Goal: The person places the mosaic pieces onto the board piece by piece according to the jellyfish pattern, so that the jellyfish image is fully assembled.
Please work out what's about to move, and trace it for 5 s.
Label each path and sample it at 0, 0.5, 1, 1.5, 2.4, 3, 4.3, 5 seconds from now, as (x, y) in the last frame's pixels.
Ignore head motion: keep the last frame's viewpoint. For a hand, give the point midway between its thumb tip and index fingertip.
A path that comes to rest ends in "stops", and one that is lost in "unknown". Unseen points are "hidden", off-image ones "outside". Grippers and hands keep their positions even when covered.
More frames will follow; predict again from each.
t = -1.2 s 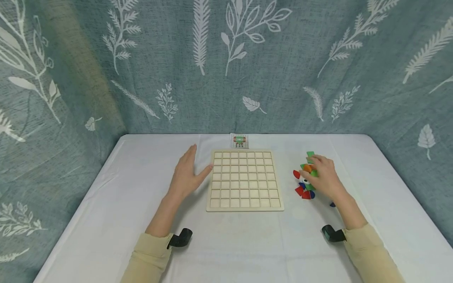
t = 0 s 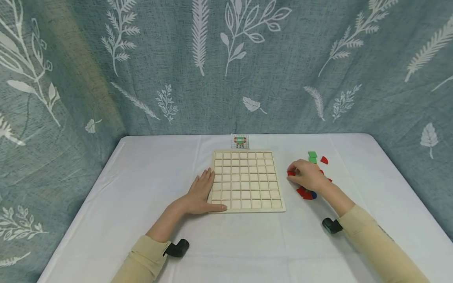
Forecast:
red quarter-circle tile: (291, 173) (288, 174) (280, 167) (263, 164) stops
green square tile: (312, 154) (312, 154) (312, 154) (312, 154) (312, 154) (312, 155) (254, 162) (253, 162)
right hand: (277, 174) (276, 173) (267, 166) (250, 159) (253, 159) (301, 154) (247, 162) (269, 154)

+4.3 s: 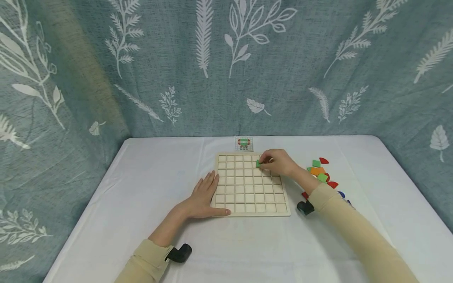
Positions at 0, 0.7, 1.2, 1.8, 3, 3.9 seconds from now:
green square tile: (316, 164) (316, 163) (316, 163) (293, 159) (248, 165) (248, 165)
right hand: (251, 164) (273, 156) (303, 162) (282, 158) (269, 161) (300, 172)

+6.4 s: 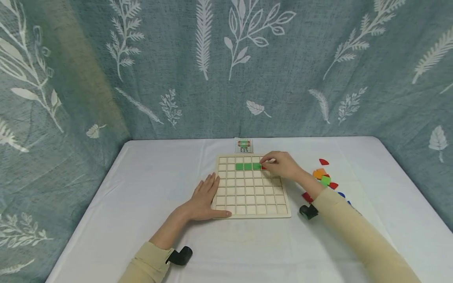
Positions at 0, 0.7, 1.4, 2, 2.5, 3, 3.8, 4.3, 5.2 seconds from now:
red quarter-circle tile: (323, 162) (323, 161) (313, 162) (277, 159) (245, 164) (231, 167) stops
right hand: (252, 162) (310, 161) (302, 161) (267, 159) (236, 163) (223, 167) (235, 163) (284, 163) (302, 172)

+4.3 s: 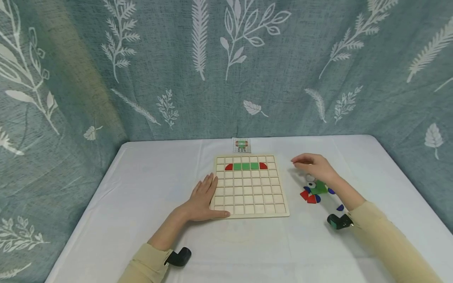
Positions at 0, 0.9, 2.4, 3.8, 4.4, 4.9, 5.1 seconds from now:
orange square tile: (314, 172) (313, 172) (264, 173) stops
red quarter-circle tile: (304, 195) (304, 195) (304, 195) (303, 192) (301, 192) (290, 186) (277, 184)
right hand: (281, 162) (299, 171) (254, 172) (288, 192) (286, 192) (277, 187) (265, 184)

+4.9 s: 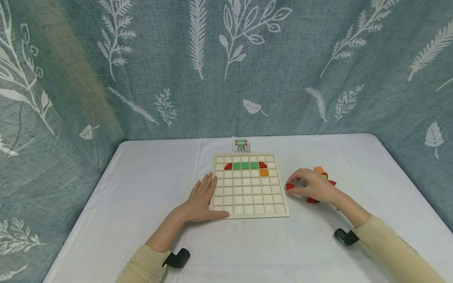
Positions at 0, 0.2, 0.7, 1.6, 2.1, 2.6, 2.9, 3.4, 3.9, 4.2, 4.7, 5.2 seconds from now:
red quarter-circle tile: (290, 186) (277, 184) (265, 180) stops
green square tile: (321, 184) (321, 184) (321, 184) (321, 184) (321, 184) (321, 184) (321, 184) (321, 184) (321, 184) (320, 185) (309, 180) (265, 181)
right hand: (277, 187) (264, 184) (253, 180) (250, 181) (252, 181) (254, 178) (254, 179) (276, 169) (309, 181) (308, 184) (296, 179) (257, 179)

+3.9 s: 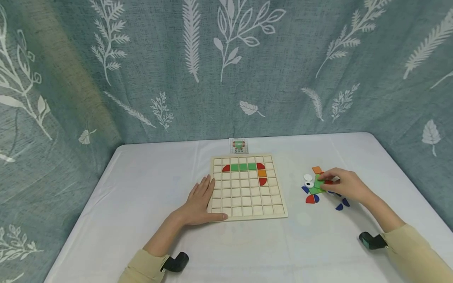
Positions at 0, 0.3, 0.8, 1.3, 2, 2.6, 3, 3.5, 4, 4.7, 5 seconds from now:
green square tile: (319, 184) (318, 185) (306, 181) (263, 182) (254, 182) stops
green square tile: (314, 190) (314, 190) (314, 190) hidden hidden hidden (313, 189) (304, 187) (266, 184) (245, 183) (245, 182)
right hand: (307, 181) (306, 184) (294, 180) (254, 180) (247, 182) (294, 185) (302, 189) (293, 186) (258, 185) (237, 184) (241, 184)

